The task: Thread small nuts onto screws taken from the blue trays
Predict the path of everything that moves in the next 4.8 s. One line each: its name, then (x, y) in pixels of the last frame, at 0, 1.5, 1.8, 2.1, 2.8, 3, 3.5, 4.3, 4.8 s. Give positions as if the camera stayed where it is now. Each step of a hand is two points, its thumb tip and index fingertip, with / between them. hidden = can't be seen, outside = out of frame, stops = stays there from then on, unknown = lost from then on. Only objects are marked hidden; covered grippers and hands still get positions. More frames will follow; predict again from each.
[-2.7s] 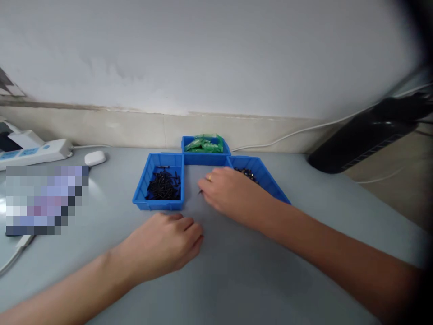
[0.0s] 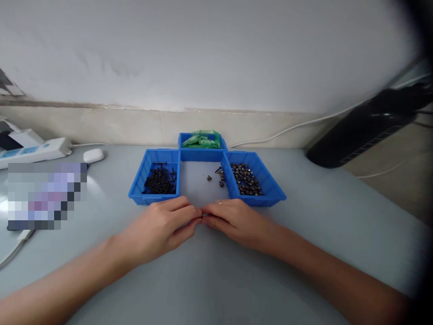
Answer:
right hand: (203, 219)/(206, 227) (206, 217)/(203, 221) (205, 219)/(210, 226) (206, 222)/(209, 228) (206, 221)/(208, 225) (206, 224)/(209, 227) (206, 221)/(211, 227) (207, 221)/(208, 225) (208, 221)/(215, 229)

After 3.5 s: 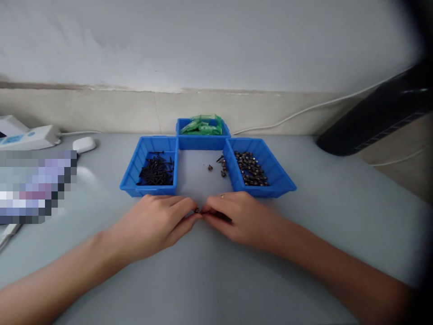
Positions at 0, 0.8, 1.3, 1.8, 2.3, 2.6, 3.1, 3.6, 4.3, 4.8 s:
small metal nut: (197, 210) (194, 210) (199, 217) (201, 214) (204, 211) (204, 213) (205, 215) (202, 210) (203, 215) (202, 208)
left hand: (196, 217)/(188, 221) (192, 216)/(189, 217) (193, 221)/(199, 216) (197, 219)/(195, 217) (192, 217)/(186, 222) stops
right hand: (206, 215)/(210, 221) (206, 214)/(207, 218) (207, 215)/(215, 222) (205, 216)/(213, 226) (209, 219)/(213, 222) (209, 221)/(213, 222) (208, 222)/(213, 221) (204, 216)/(216, 223) (206, 224)/(212, 221) (205, 215)/(203, 212)

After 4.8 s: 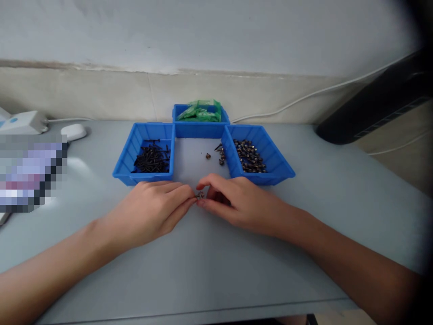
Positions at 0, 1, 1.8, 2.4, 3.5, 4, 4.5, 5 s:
right hand: (203, 202)/(201, 199) (203, 201)/(203, 202) (203, 201)/(207, 204) (204, 201)/(210, 207) (203, 200)/(211, 207) (203, 201)/(204, 202) (203, 201)/(207, 205) (203, 200)/(208, 205)

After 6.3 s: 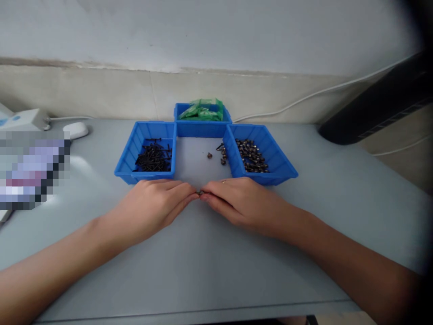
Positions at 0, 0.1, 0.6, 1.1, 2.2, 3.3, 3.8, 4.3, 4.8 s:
left hand: (193, 198)/(188, 204) (191, 199)/(188, 205) (194, 198)/(183, 206) (192, 198)/(193, 195) (193, 203)/(194, 200) (195, 205)/(202, 200) (193, 204)/(191, 206) (192, 203)/(191, 202) (195, 203)/(195, 199)
right hand: (203, 200)/(211, 207) (204, 200)/(207, 203) (204, 200)/(205, 202) (204, 197)/(211, 205) (206, 206)/(207, 205) (205, 202)/(212, 211) (206, 199)/(205, 200) (207, 198)/(206, 201) (206, 200)/(203, 203)

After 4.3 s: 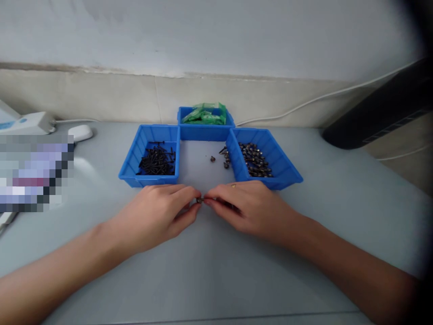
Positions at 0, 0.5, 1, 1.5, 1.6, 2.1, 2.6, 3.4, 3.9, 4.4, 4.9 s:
small metal nut: (199, 200) (203, 201) (200, 206) (204, 195) (205, 199) (206, 205) (208, 203) (211, 200) hidden hidden hidden
small metal nut: (226, 165) (226, 165) (226, 165) (226, 165) (226, 165) (226, 165) (226, 165) (226, 165) (226, 165) (216, 182) (202, 205)
left hand: (196, 207)/(195, 206) (199, 207)/(199, 204) (196, 211)/(190, 217) (199, 202)/(205, 199) (199, 205)/(207, 199) (207, 209)/(203, 209) (199, 203)/(204, 208) (198, 201)/(207, 209) (197, 209)/(196, 212) (196, 210)/(191, 214) (193, 204)/(193, 206)
right hand: (211, 202)/(210, 205) (210, 204)/(206, 207) (210, 206)/(208, 210) (211, 200)/(208, 204) (211, 201)/(213, 210) (211, 209)/(213, 215) (214, 210)/(209, 210) (213, 208)/(208, 199) (243, 151)/(247, 135) (227, 177)/(222, 162) (212, 206)/(200, 206)

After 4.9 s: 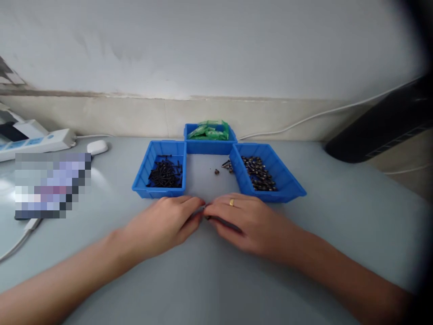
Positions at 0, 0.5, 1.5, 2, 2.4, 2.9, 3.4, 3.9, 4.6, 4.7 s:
small metal nut: (207, 217) (209, 211) (212, 209) (213, 207) (210, 209) (213, 209) (207, 207) (208, 209) (209, 213) (211, 211)
left hand: (199, 216)/(198, 217) (201, 217)/(198, 224) (202, 218)/(197, 223) (201, 215)/(198, 222) (199, 215)/(191, 223) (202, 217)/(194, 226) (204, 217)/(208, 210) (205, 219)/(212, 214) (204, 221)/(206, 218) (205, 219)/(205, 218)
right hand: (217, 218)/(205, 218) (214, 216)/(206, 214) (212, 218)/(219, 225) (213, 215)/(216, 218) (214, 215)/(214, 213) (213, 213)/(222, 222) (212, 212)/(223, 223) (213, 212)/(219, 233) (208, 227)/(218, 236) (210, 219)/(222, 230)

